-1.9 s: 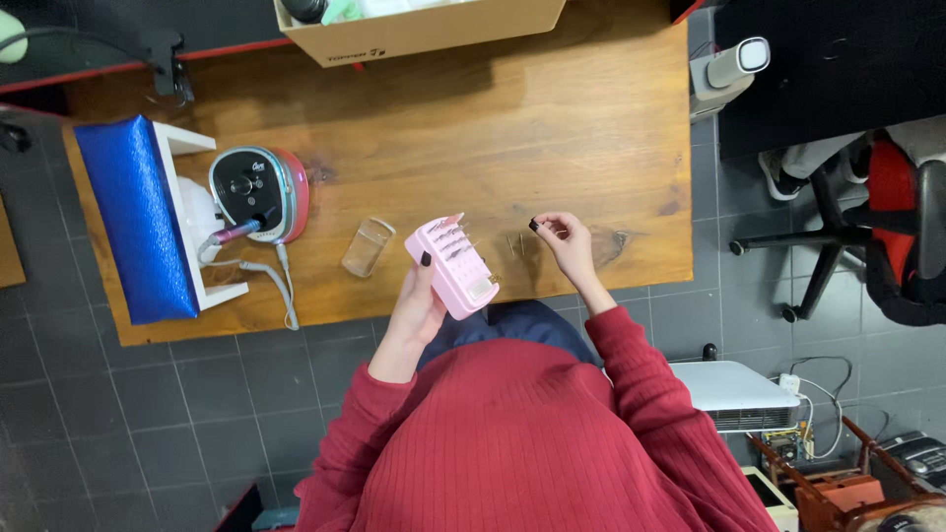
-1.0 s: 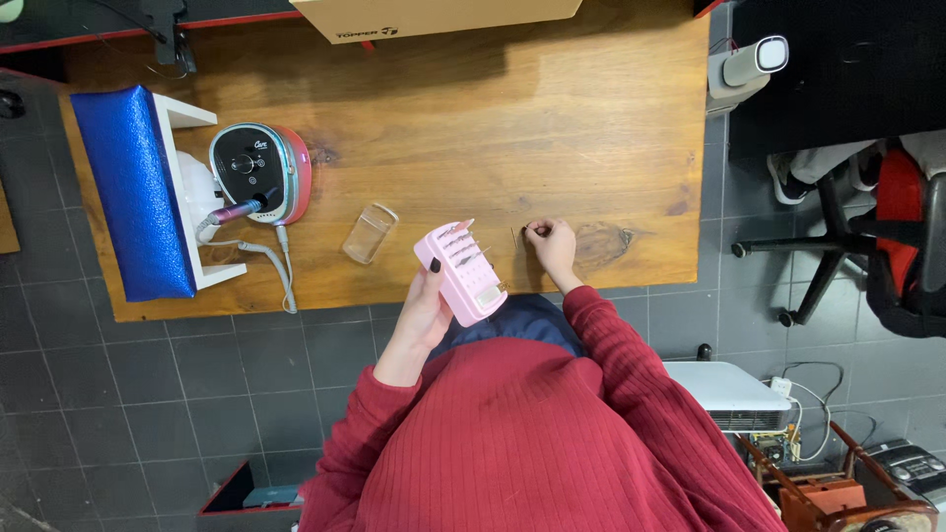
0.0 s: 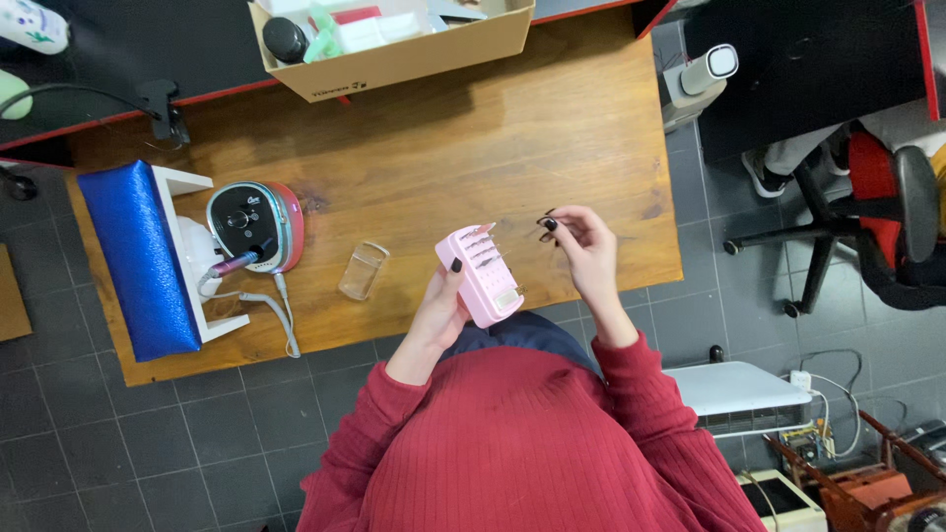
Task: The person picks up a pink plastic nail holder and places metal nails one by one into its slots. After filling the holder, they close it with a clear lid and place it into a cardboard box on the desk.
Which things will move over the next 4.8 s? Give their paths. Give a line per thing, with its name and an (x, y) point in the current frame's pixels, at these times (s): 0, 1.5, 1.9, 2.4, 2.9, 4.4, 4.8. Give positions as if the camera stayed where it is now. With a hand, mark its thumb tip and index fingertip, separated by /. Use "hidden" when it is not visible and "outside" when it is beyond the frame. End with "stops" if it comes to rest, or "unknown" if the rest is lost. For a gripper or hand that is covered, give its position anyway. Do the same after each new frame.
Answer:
pink plastic bit holder: (479, 275) (471, 285) (472, 286) (469, 283) (425, 287) (437, 309) (447, 300)
thin metal nail drill bit: (534, 232) (485, 281) (479, 277) (480, 274) hidden hidden hidden
thin metal nail drill bit: (500, 258) (500, 258) (500, 258) (500, 258) (500, 258) (507, 245) (522, 241)
left hand: (463, 252)/(474, 240) (454, 268)/(465, 239) (454, 267)/(467, 241) (451, 265)/(462, 241) (402, 268)/(413, 252) (416, 290)/(426, 275) (428, 281)/(442, 259)
right hand: (548, 224)/(551, 213) (500, 275)/(500, 275) (515, 276)/(495, 268) (512, 297)/(487, 270) (517, 236)/(520, 232) (508, 237)/(511, 233) (527, 229)/(522, 218)

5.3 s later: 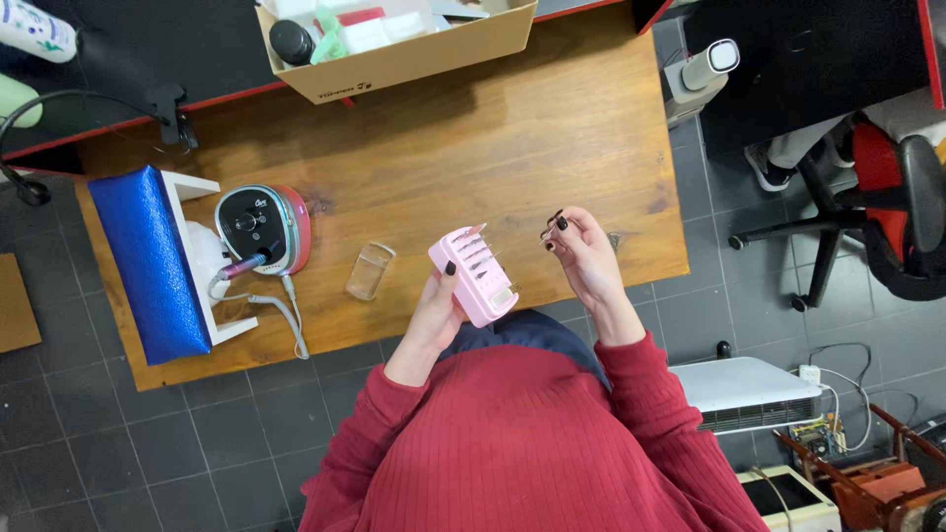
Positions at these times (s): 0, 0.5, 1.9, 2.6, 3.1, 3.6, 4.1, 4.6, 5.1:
pink plastic bit holder: (473, 276) (500, 264) (489, 274) (363, 378) (299, 407) (261, 395) (253, 371) (274, 334) (326, 314)
thin metal nail drill bit: (545, 232) (538, 258) hidden hidden hidden hidden hidden hidden hidden
left hand: (451, 256)/(466, 235) (477, 234)/(499, 226) (463, 249)/(491, 244) (326, 380)/(357, 341) (261, 413)/(293, 374) (223, 396)/(262, 362) (215, 370)/(242, 340) (234, 325)/(277, 300) (302, 286)/(348, 281)
right hand: (558, 223)/(557, 215) (553, 246)/(566, 239) (571, 246)/(551, 258) (416, 282)/(413, 283) (364, 280)/(372, 263) (333, 281)/(358, 263) (337, 286)/(347, 248) (337, 291)/(354, 242) (359, 332)/(320, 264)

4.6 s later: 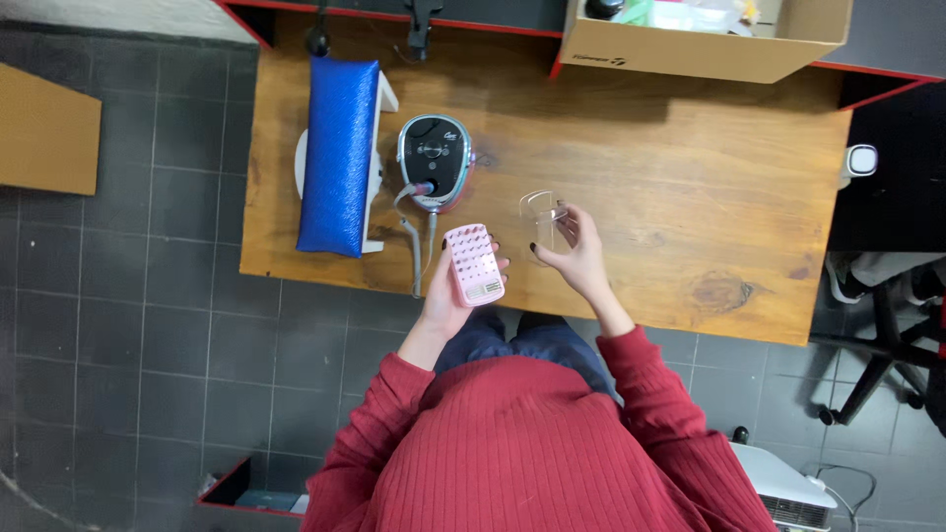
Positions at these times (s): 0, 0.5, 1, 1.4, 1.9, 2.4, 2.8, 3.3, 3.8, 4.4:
pink plastic bit holder: (473, 265) (543, 262) (607, 275) (618, 272) (634, 268) (665, 263) (722, 214) (739, 197) (775, 161) outside
clear plastic lid: (542, 220) (628, 248) (655, 276) (660, 270) (672, 268) (657, 259) (707, 211) (719, 195) (751, 163) outside
left hand: (446, 242)/(482, 234) (539, 228)/(572, 239) (620, 221)/(656, 260) (630, 216)/(672, 262) (648, 208)/(689, 260) (639, 185)/(688, 244) (665, 218)/(661, 184) (748, 211)/(695, 167) (764, 177)/(704, 136) (760, 50)/outside
right hand: (534, 245)/(567, 206) (642, 287)/(645, 211) (691, 302)/(658, 251) (702, 294)/(665, 245) (712, 295)/(674, 245) (710, 301)/(685, 220) (740, 265)/(768, 166) (783, 252)/(822, 145) (800, 211)/(810, 114) (854, 4)/outside

